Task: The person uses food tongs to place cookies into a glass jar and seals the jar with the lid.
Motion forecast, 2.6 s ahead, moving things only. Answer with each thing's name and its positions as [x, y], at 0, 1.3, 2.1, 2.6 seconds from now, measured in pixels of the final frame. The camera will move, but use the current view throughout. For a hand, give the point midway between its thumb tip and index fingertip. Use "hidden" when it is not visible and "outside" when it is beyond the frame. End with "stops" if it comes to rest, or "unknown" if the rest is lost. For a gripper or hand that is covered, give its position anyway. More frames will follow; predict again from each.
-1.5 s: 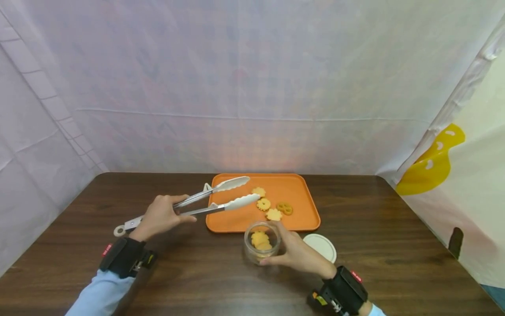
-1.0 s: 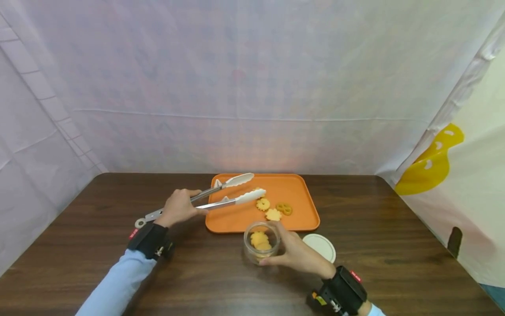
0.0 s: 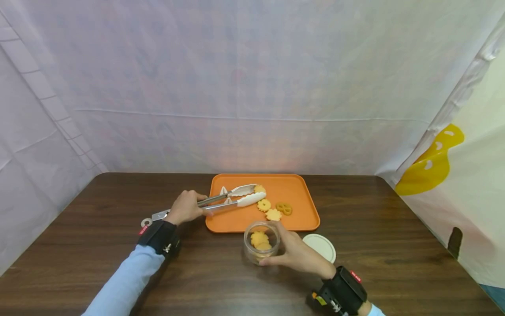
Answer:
metal tongs with white tips: [204, 206] [190, 205] [186, 216] hidden
flower-shaped cookie: [259, 190] [253, 187] [258, 208] hidden
left hand: [209, 206] [191, 206] [184, 219] unknown

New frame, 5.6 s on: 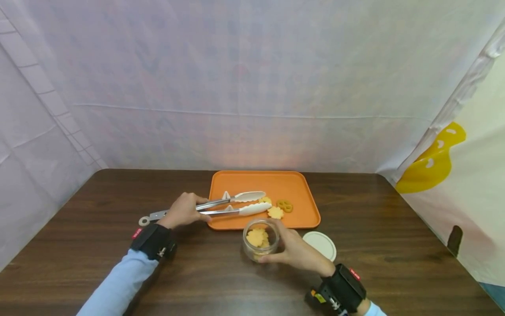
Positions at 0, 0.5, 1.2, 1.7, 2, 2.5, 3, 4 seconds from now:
metal tongs with white tips: [206, 209] [205, 210] [201, 208] [192, 207] [188, 209] [182, 214] [186, 222] hidden
scalloped cookie with center hole: [265, 201] [264, 200] [263, 197] [259, 198] [258, 201] [256, 210] [260, 226] hidden
left hand: [210, 211] [210, 211] [204, 208] [194, 209] [189, 211] [180, 218] [183, 224] unknown

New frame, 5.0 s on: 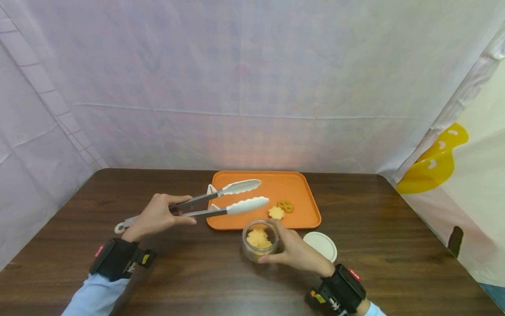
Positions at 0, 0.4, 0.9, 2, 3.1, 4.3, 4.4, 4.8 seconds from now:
metal tongs with white tips: [193, 207] [205, 210] [219, 214] [219, 217] [205, 212] [192, 216] [192, 216] [192, 223]
pale flower-shaped cookie: [276, 212] [276, 212] [276, 212] [275, 211] [264, 203] [258, 211] [258, 211] [259, 223]
left hand: [194, 211] [208, 210] [222, 214] [224, 218] [208, 211] [191, 218] [190, 219] [189, 223]

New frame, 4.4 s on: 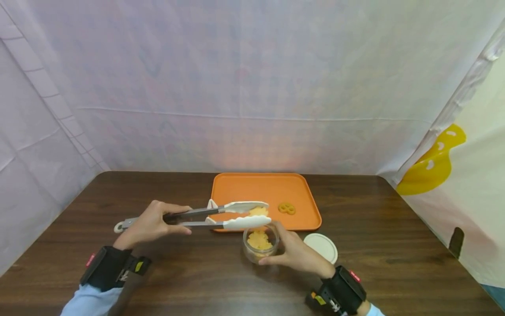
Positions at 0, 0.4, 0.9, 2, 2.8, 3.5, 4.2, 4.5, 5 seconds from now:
metal tongs with white tips: [193, 218] [193, 225] [196, 227] [196, 232] [200, 226] [201, 211] [215, 215] [223, 216] [231, 215]
pale flower-shaped cookie: [259, 212] [260, 224] [262, 232] [258, 237] stops
left hand: [191, 221] [190, 225] [192, 230] [193, 232] [199, 226] [204, 212] [219, 215] [226, 216] [234, 216]

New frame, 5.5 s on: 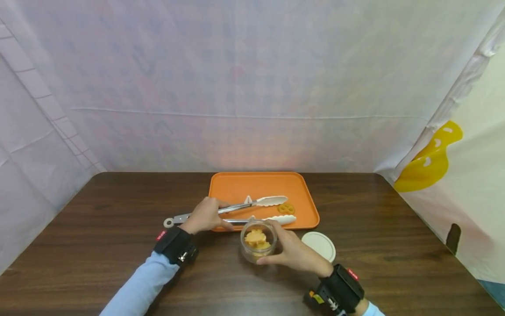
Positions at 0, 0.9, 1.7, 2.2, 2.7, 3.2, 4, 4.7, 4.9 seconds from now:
metal tongs with white tips: [230, 216] [228, 214] [231, 213] [234, 215] [229, 213] [213, 209] [188, 207] [190, 220] hidden
pretzel-shaped cookie: [286, 209] [287, 210] [285, 209] [284, 210] [281, 207] [267, 200] [254, 196] [258, 222] hidden
left hand: [232, 216] [231, 215] [234, 214] [236, 218] [232, 215] [216, 210] [187, 211] [185, 223] unknown

